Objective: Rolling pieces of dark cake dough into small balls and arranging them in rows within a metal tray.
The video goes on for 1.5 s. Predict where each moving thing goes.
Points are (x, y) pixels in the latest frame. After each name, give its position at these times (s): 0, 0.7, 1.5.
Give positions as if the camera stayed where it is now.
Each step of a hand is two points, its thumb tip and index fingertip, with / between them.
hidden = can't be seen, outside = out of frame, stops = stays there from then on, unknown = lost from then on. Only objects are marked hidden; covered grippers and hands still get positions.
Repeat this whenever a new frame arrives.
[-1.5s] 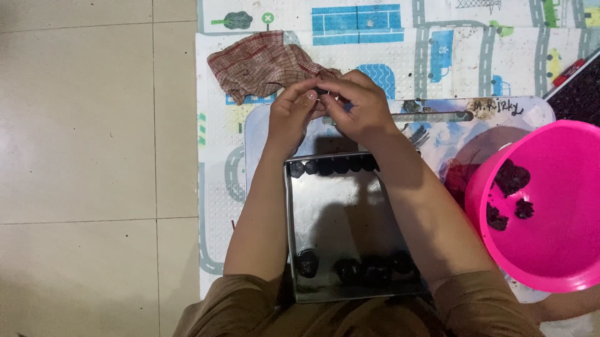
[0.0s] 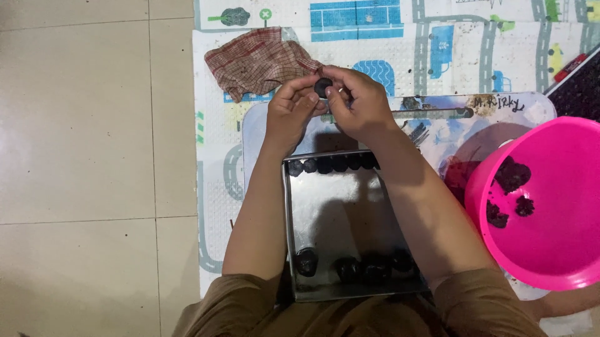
right hand: (333, 85)/(324, 69) (332, 88)/(326, 76) (329, 90)/(330, 84)

